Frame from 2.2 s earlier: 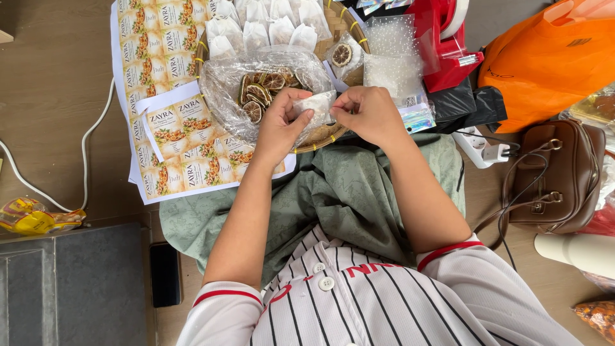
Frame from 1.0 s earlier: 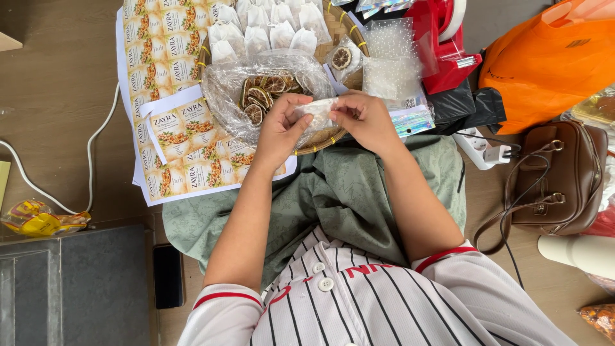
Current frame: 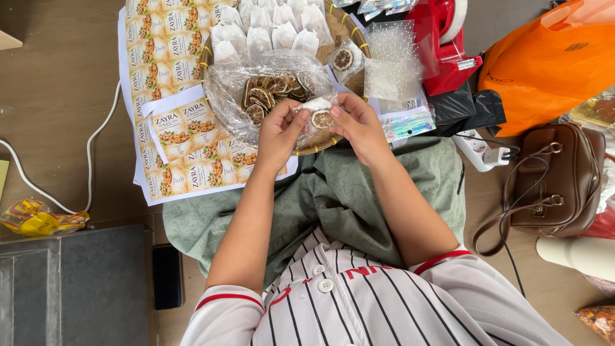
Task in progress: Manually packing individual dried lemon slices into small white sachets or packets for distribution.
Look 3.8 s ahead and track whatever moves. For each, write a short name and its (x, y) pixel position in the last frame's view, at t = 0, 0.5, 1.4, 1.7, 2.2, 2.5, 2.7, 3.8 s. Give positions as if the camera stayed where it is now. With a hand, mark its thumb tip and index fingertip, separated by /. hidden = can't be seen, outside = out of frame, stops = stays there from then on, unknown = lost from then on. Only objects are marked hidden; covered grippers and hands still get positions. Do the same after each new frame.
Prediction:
clear packet with white sachet and lemon slice: (319, 113) (335, 97) hidden hidden hidden hidden hidden hidden
clear dotted plastic pouch: hidden hidden (387, 82) (385, 87) (386, 86) (338, 113) (319, 113) (301, 116)
left hand: (307, 109)/(310, 112) (304, 111)/(310, 108) (309, 115)/(313, 110) (310, 116)/(315, 111) (310, 120)/(315, 113) (326, 130)/(308, 97) (310, 123)/(288, 94) (309, 130)/(282, 108)
right hand: (331, 107)/(325, 105) (345, 80)/(345, 83) (381, 107)/(388, 60) (386, 102)/(388, 77) (396, 82)/(392, 82) (346, 110)/(341, 101) (327, 126)/(334, 91) (326, 127)/(342, 66)

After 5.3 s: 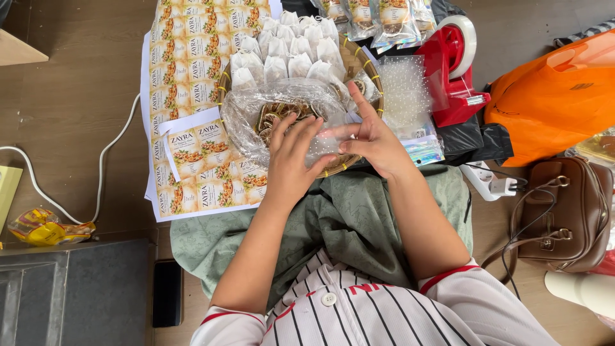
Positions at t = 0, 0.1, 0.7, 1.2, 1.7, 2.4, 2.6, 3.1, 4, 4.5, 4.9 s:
clear dotted plastic pouch: (319, 140) (319, 140) (292, 127) (290, 128) (290, 128) (294, 127) (294, 128) (295, 128) (300, 135) (301, 136) (304, 119)
white tea sachet: (321, 72) (321, 72) (321, 72) (321, 72) (316, 73) (329, 113) (328, 117) (328, 117) (299, 134) (296, 137) (302, 121)
left hand: (335, 157)/(321, 120) (332, 156)/(319, 119) (310, 137)/(271, 102) (310, 139)/(264, 104) (310, 139)/(265, 103) (313, 138)/(271, 99) (314, 139)/(272, 99) (315, 140)/(273, 99) (315, 141)/(277, 100) (317, 145)/(280, 102) (298, 137)/(260, 100)
right hand: (341, 148)/(351, 86) (340, 147)/(350, 82) (351, 71)/(338, 64) (324, 85)/(320, 61) (329, 72)/(324, 59) (338, 117)/(347, 104) (337, 121)/(347, 107) (336, 121)/(345, 110) (317, 134)/(316, 122) (313, 137)/(309, 127) (322, 118)/(320, 110)

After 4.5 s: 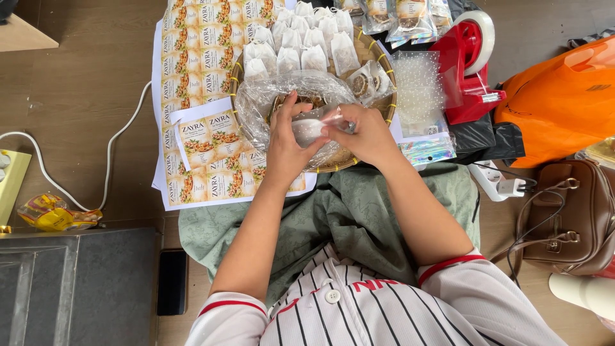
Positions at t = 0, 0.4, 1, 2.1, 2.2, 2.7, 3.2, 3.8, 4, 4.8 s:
clear dotted plastic pouch: (313, 129) (317, 112) (313, 116) (250, 102) (249, 102) (246, 103) (249, 102) (268, 105) (294, 111) (306, 119)
white tea sachet: (308, 130) (315, 114) (308, 121) (256, 110) (255, 110) (252, 110) (256, 111) (271, 114) (294, 121) (301, 128)
dried lemon slice: hidden hidden hidden hidden (303, 114) (300, 117) (299, 107) (308, 97) (327, 85) (320, 106)
left hand: (328, 139)/(294, 94) (310, 130)/(274, 92) (295, 126)/(277, 96) (246, 122)/(238, 110) (244, 124)/(237, 112) (244, 124)/(235, 112) (248, 124)/(238, 112) (260, 120)/(251, 107) (286, 122)/(283, 107) (301, 125)/(301, 106)
right hand: (326, 130)/(322, 120) (335, 111)/(334, 104) (327, 111)/(318, 105) (309, 125)/(304, 107) (314, 117)/(312, 104) (295, 113)/(296, 106) (314, 107)/(312, 97) (325, 104)/(324, 98) (341, 87)/(343, 82) (333, 99)/(336, 93)

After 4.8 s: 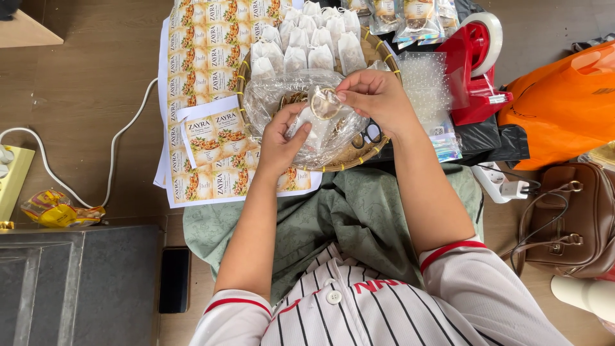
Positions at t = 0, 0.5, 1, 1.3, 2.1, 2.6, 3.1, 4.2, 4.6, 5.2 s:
clear dotted plastic pouch: (312, 117) (312, 118) (312, 118) (312, 118) (318, 108) (318, 108) (316, 111) (319, 105) (319, 108) (314, 117)
white tea sachet: (307, 126) (306, 127) (306, 128) (306, 128) (309, 117) (309, 116) (308, 117) (310, 113) (310, 116) (309, 127)
dried lemon slice: (326, 104) (320, 114) (315, 122) (315, 125) (322, 109) (320, 111) (317, 114) (322, 106) (319, 111) (312, 126)
left hand: (307, 123)/(307, 104) (308, 121)/(307, 103) (309, 121)/(309, 101) (310, 120)/(311, 102) (304, 126)/(298, 96) (303, 123)/(300, 103) (297, 119)/(295, 104) (305, 125)/(301, 99) (305, 127)/(305, 105) (316, 129)/(313, 107)
right hand: (339, 97)/(342, 91) (345, 91)/(331, 99) (328, 122)/(326, 111) (325, 127)/(322, 113) (334, 102)/(331, 94) (332, 107)/(331, 98) (333, 112)/(330, 106) (330, 107)/(330, 94) (328, 105)/(326, 95) (319, 122)/(317, 118)

